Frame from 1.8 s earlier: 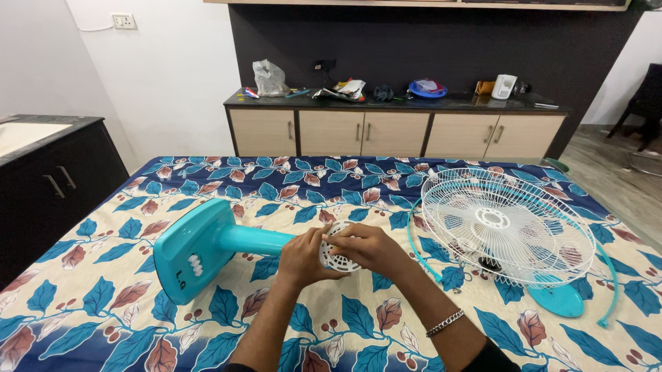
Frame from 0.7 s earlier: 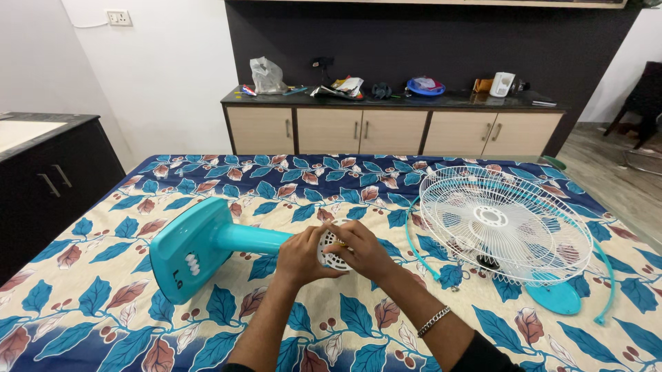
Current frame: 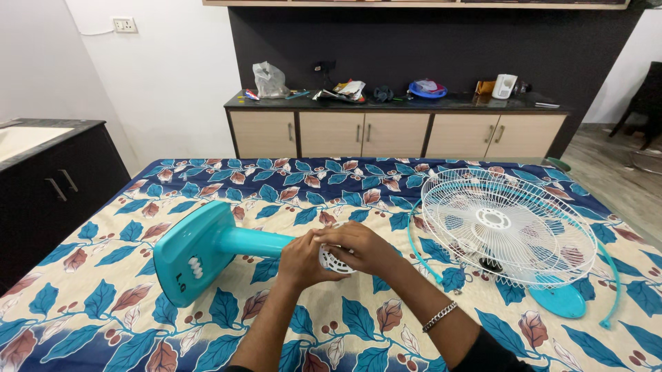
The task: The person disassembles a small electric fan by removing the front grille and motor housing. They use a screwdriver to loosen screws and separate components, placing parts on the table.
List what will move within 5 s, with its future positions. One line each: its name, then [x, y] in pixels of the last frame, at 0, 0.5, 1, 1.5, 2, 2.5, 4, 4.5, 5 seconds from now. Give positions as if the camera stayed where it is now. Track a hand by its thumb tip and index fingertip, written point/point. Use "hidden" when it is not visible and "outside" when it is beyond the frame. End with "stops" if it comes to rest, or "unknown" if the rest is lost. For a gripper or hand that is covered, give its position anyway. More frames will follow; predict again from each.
right hand: [327, 254]/[316, 240] [335, 259]/[325, 244] [330, 259]/[322, 244] [335, 252]/[330, 236] [331, 260]/[325, 245] [336, 259]/[328, 242] [335, 256]/[327, 241] [336, 247]/[325, 232] [339, 246]/[328, 230]

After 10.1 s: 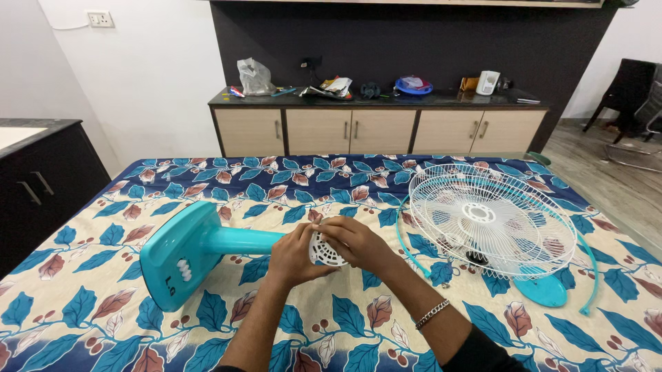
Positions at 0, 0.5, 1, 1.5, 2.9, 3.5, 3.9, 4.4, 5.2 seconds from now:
small yellow screwdriver: [332, 240] [333, 236] [335, 235] [337, 237] [331, 235] [334, 235] [335, 226] [337, 212] [330, 216]
right hand: [324, 245]/[314, 227] [330, 240]/[320, 225] [335, 240]/[322, 223] [332, 242]/[323, 228] [317, 242]/[309, 224] [323, 245]/[316, 224] [339, 233]/[329, 229] [339, 196]/[340, 192] [332, 181]/[337, 200]

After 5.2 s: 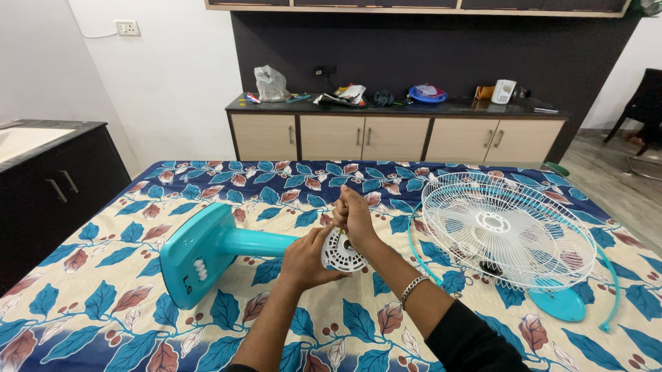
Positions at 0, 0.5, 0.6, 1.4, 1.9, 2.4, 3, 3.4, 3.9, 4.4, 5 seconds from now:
small yellow screwdriver: [342, 221] [349, 220] [350, 221] [342, 217] [336, 198] [342, 247] [338, 247] [335, 247] hidden hidden [422, 327]
right hand: [345, 187]/[350, 206] [357, 189]/[358, 206] [361, 186]/[362, 204] [346, 184]/[347, 199] [315, 220]/[319, 197] [344, 260]/[336, 247] [342, 248]/[340, 243] [340, 253]/[339, 244] [329, 283]/[337, 268] [351, 341]/[343, 328] [416, 339]/[416, 332]

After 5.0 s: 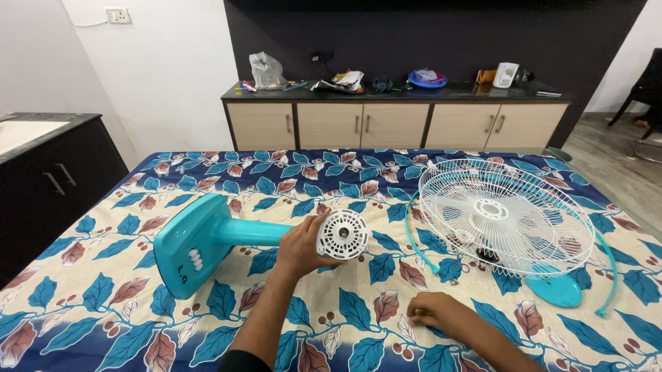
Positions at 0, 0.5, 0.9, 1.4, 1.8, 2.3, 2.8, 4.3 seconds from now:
small yellow screwdriver: [419, 311] [443, 307] [479, 276] [473, 268] [398, 256] hidden hidden hidden
left hand: [346, 266]/[327, 212] [346, 266]/[329, 211] [346, 266]/[329, 211] [345, 267]/[327, 210] [348, 268]/[328, 212] [347, 268]/[328, 221] [343, 276]/[330, 213] [334, 255]/[325, 226]
right hand: [413, 323]/[413, 317] [436, 322]/[435, 316] [464, 283]/[464, 279] [455, 269]/[455, 268] [380, 276]/[384, 234] [344, 270]/[365, 227] [342, 275]/[365, 227] [343, 277]/[365, 228]

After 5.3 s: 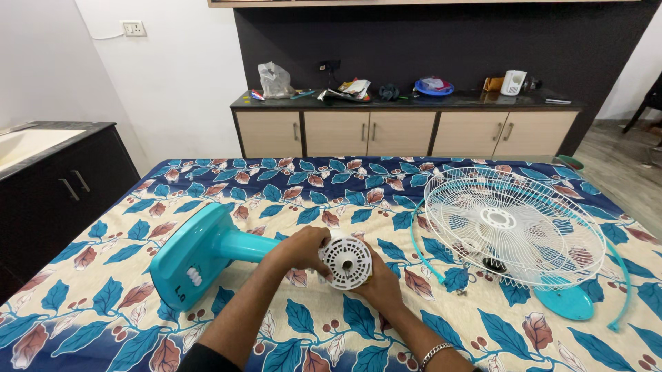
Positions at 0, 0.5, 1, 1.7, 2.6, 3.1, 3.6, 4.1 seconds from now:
left hand: [327, 279]/[324, 247] [327, 282]/[323, 250] [323, 282]/[327, 242] [318, 279]/[335, 240] [320, 283]/[326, 238] [320, 273]/[325, 241] [330, 262]/[320, 249] [330, 256]/[322, 247]

